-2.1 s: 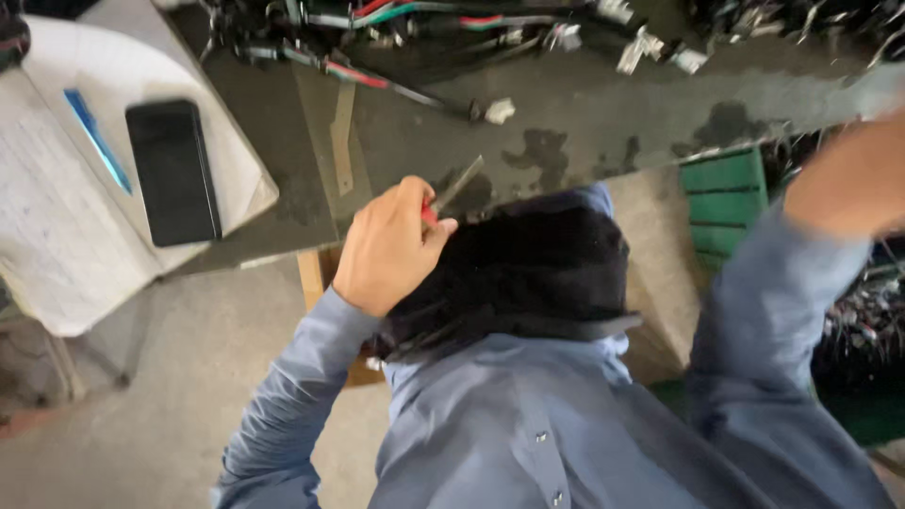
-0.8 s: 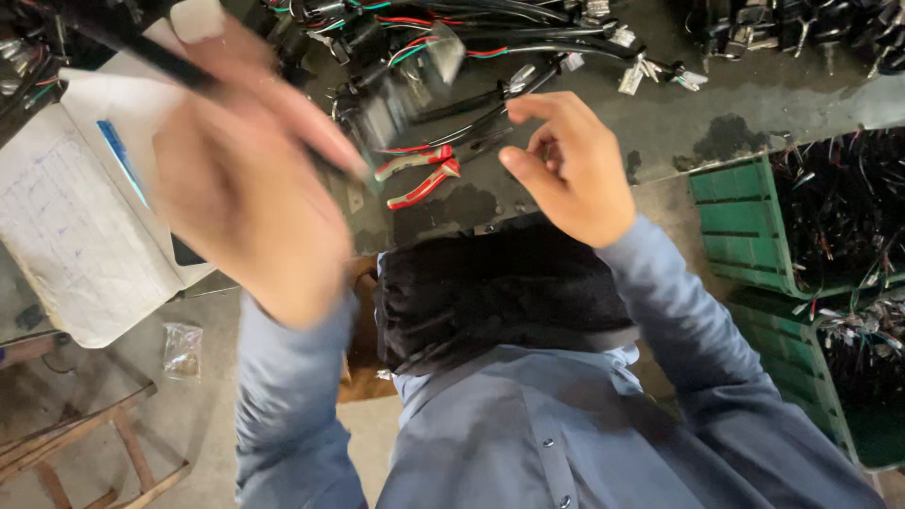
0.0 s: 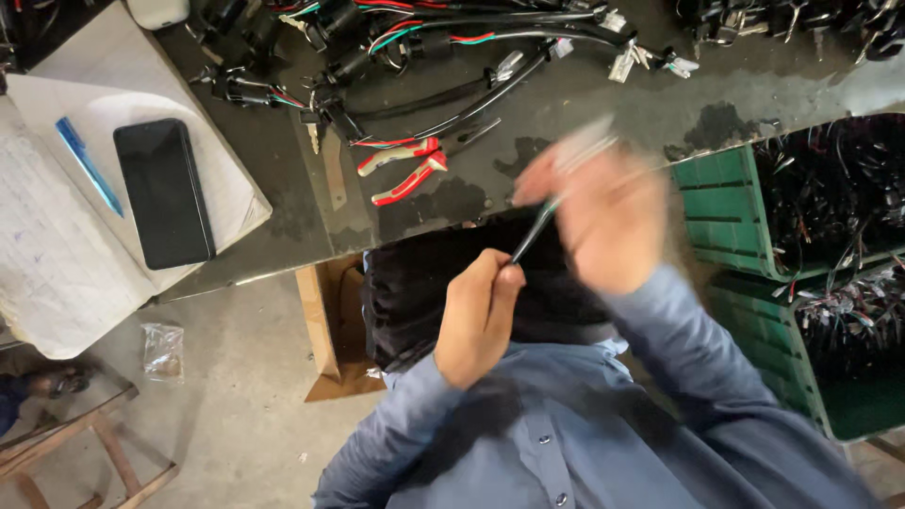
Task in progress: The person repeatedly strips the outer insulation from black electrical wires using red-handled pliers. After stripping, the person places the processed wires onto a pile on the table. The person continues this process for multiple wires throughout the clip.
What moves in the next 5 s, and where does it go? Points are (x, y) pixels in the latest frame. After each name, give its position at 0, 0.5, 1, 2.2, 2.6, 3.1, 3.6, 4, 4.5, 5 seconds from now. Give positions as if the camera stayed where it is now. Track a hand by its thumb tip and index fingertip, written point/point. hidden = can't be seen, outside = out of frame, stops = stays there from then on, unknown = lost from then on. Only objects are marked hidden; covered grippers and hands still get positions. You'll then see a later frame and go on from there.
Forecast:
red-handled needle-nose pliers: (430, 157) (430, 157) (430, 157) (430, 157) (431, 158) (485, 273) (477, 271) (479, 276) (493, 285) (460, 280)
black ignition switch cable: (526, 243) (355, 240) (377, 223) (397, 220) (488, 161) (449, 173) (435, 189) (430, 197) (424, 278) (570, 187)
left hand: (507, 263)/(511, 266) (365, 278)/(409, 278) (478, 287)/(440, 230) (480, 286)/(485, 258) (469, 226)/(437, 168) (498, 294)/(491, 277) (478, 285)/(464, 274) (491, 289)/(473, 279) (507, 270)/(494, 249) (468, 272)/(456, 257)
right hand: (578, 171)/(551, 177) (476, 300)/(477, 277) (481, 284)/(473, 252) (491, 282)/(487, 269) (525, 255)/(513, 236) (522, 274)/(505, 233) (505, 262)/(499, 237) (514, 255)/(511, 222) (537, 324)/(526, 298) (562, 228)/(556, 204)

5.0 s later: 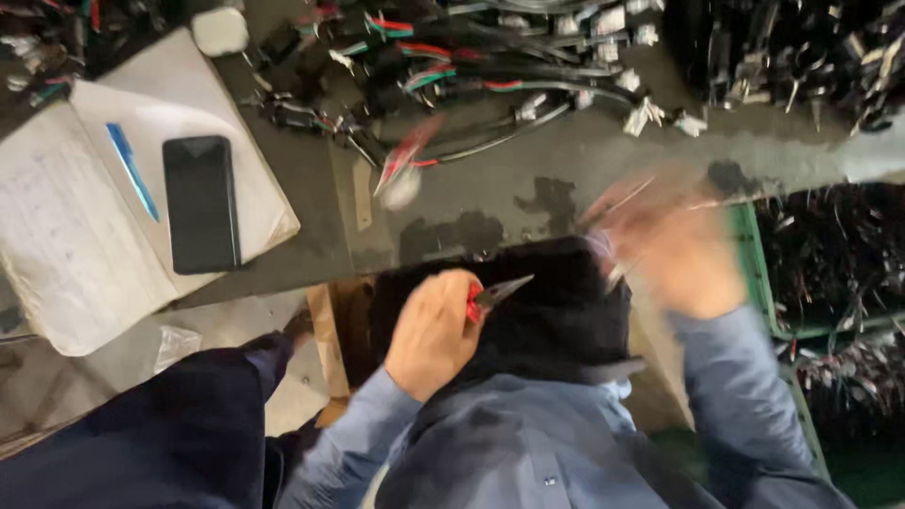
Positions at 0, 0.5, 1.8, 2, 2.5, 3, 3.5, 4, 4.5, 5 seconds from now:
red-handled needle-nose pliers: (481, 300) (519, 135) (519, 135) (519, 135) (519, 135) (519, 135) (519, 135) (519, 135) (519, 135) (497, 159)
black ignition switch cable: (470, 150) (471, 145) (528, 285) (509, 257) (423, 229) (440, 218) (435, 221) (429, 248) (443, 248) (553, 182)
left hand: (485, 296)/(475, 281) (449, 166)/(460, 139) (526, 315)/(521, 290) (504, 285)/(512, 290) (468, 256)/(460, 238) (487, 282)/(474, 251) (491, 290)/(477, 258) (510, 304)/(517, 283) (512, 305)/(522, 293) (514, 188)/(504, 137)
right hand: (577, 261)/(572, 239) (557, 265)/(576, 245) (587, 225)/(566, 223) (595, 239)/(563, 221) (505, 294)/(499, 270) (508, 295)/(504, 266) (503, 305)/(501, 271) (511, 312)/(511, 286) (523, 311)/(513, 306) (556, 263)/(558, 238)

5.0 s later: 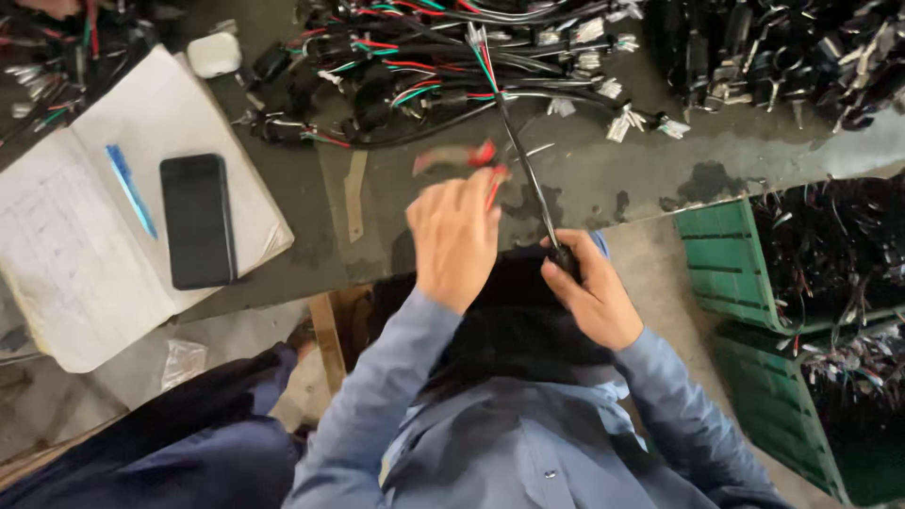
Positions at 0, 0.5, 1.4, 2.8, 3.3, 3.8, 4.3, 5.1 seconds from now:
red-handled needle-nose pliers: (481, 165) (492, 319) (488, 294) (465, 284) (455, 164) stops
black ignition switch cable: (534, 187) (491, 203) (461, 215) (666, 136) hidden hidden hidden hidden
black ignition switch cable: (390, 143) (390, 143) (390, 143) (390, 143) (388, 125) (515, 265) (415, 258) (431, 248)
left hand: (500, 193)/(487, 144) (505, 334)/(496, 313) (494, 311)/(480, 298) (477, 296)/(457, 286) (380, 143)/(377, 128) (499, 300)/(493, 294) (408, 289)/(440, 297) (472, 292)/(459, 263)
right hand: (544, 266)/(545, 241) (540, 286)/(529, 255) (512, 285)/(505, 256) (695, 157)/(737, 130) (477, 274)/(472, 209) (545, 225)/(513, 244) (471, 319)/(468, 307) (488, 306)/(481, 269)

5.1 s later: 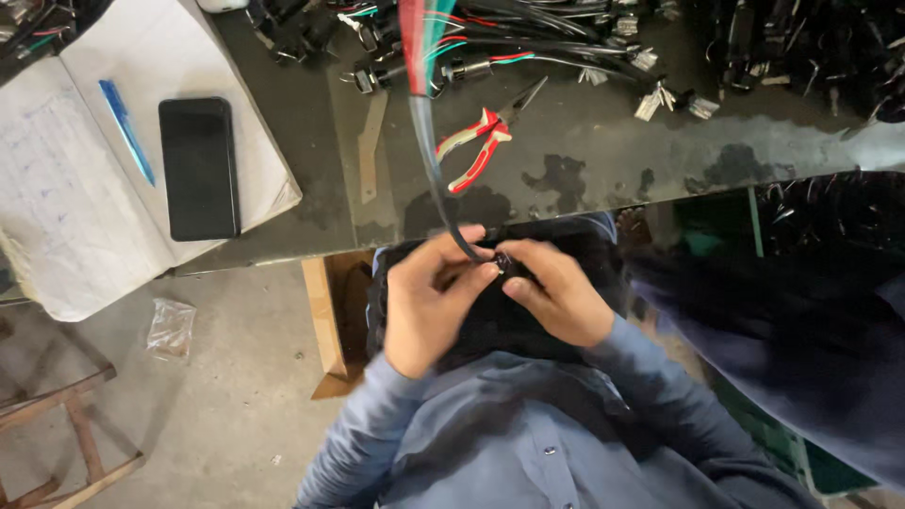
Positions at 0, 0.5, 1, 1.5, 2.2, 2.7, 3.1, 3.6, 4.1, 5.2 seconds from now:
red-handled needle-nose pliers: (489, 131) (489, 131) (489, 131) (489, 131) (481, 188) (525, 268) (494, 273) (501, 267) (509, 278) hidden
black ignition switch cable: (450, 219) (426, 219) (462, 218) (432, 212) (521, 164) (479, 192) (469, 187) (465, 182) (454, 258) hidden
black ignition switch cable: (561, 59) (561, 59) (561, 59) (561, 59) (561, 59) (561, 59) (561, 59) (561, 59) (561, 59) (516, 95)
left hand: (490, 268)/(478, 237) (485, 283)/(477, 247) (490, 278)/(479, 246) (500, 291)/(507, 268) (494, 194)/(480, 177) (535, 277)/(521, 260) (495, 288)/(481, 276) (511, 286)/(494, 274) (518, 279)/(508, 252) (507, 147)/(505, 94)
right hand: (504, 284)/(499, 245) (507, 291)/(489, 299) (492, 288)/(495, 254) (509, 283)/(512, 271) (549, 250)/(551, 224) (547, 278)/(524, 249) (523, 265)/(519, 237) (523, 256)/(532, 229) (537, 306)/(538, 283) (576, 238)/(591, 199)

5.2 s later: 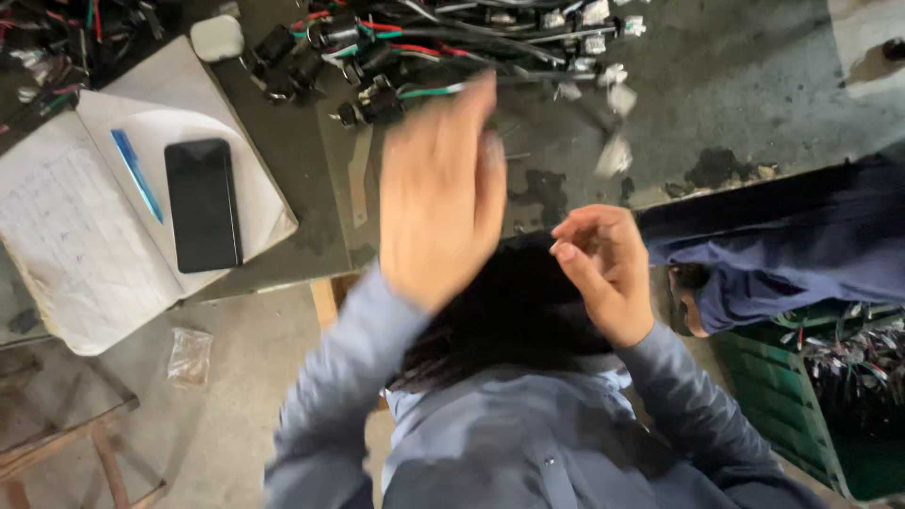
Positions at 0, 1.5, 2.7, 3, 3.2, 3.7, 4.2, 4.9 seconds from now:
red-handled needle-nose pliers: hidden (460, 167) (460, 167) (460, 167) (460, 167) (460, 167) (460, 167) (467, 199)
black ignition switch cable: (488, 120) (531, 287) (436, 243) (413, 235) (392, 254) (441, 226) (409, 251) (503, 181)
left hand: (485, 168)/(477, 121) (507, 314)/(515, 312) (490, 308)/(466, 270) (480, 304)/(469, 273) (480, 304)/(466, 280) (498, 309)/(471, 263) (486, 303)/(492, 281) (473, 206)/(455, 187)
right hand: (561, 249)/(572, 211) (543, 276)/(520, 294) (493, 316)/(484, 288) (498, 318)/(487, 285) (489, 323)/(482, 283) (500, 301)/(498, 263) (496, 305)/(499, 283) (539, 263)/(538, 240)

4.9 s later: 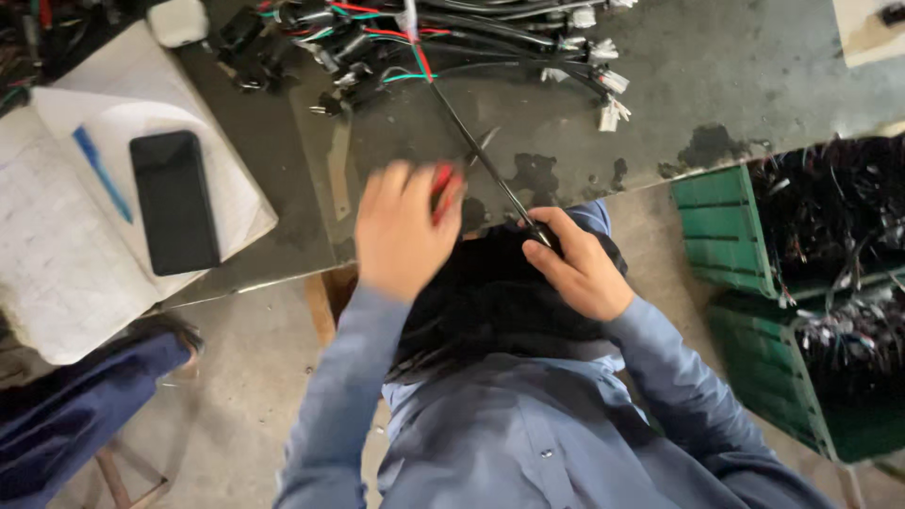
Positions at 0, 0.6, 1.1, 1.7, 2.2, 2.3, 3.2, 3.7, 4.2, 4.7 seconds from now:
red-handled needle-nose pliers: (450, 184) (497, 275) (486, 285) (493, 288) (473, 288) (461, 256) (467, 140) stops
black ignition switch cable: (488, 163) (447, 208) (440, 201) (433, 279) (543, 242) (776, 100) hidden hidden hidden hidden
black ignition switch cable: (464, 68) (464, 68) (464, 68) (464, 68) (464, 68) (464, 68) (519, 266) (508, 285) (502, 280) (491, 273)
left hand: (457, 190)/(437, 171) (508, 293)/(499, 274) (487, 304)/(472, 299) (502, 286)/(493, 256) (482, 299)/(468, 281) (457, 269)/(447, 255) (503, 280)/(510, 274) (493, 292)/(504, 300) (509, 287)/(504, 278) (494, 281)/(487, 269)
right hand: (528, 247)/(527, 223) (519, 279)/(502, 237) (513, 269)/(509, 243) (533, 328)/(527, 302) (562, 269)/(563, 254) (642, 184)/(664, 152) (583, 202)/(551, 210) (565, 234)/(536, 230) (572, 223)/(534, 230) (526, 260)/(509, 259)

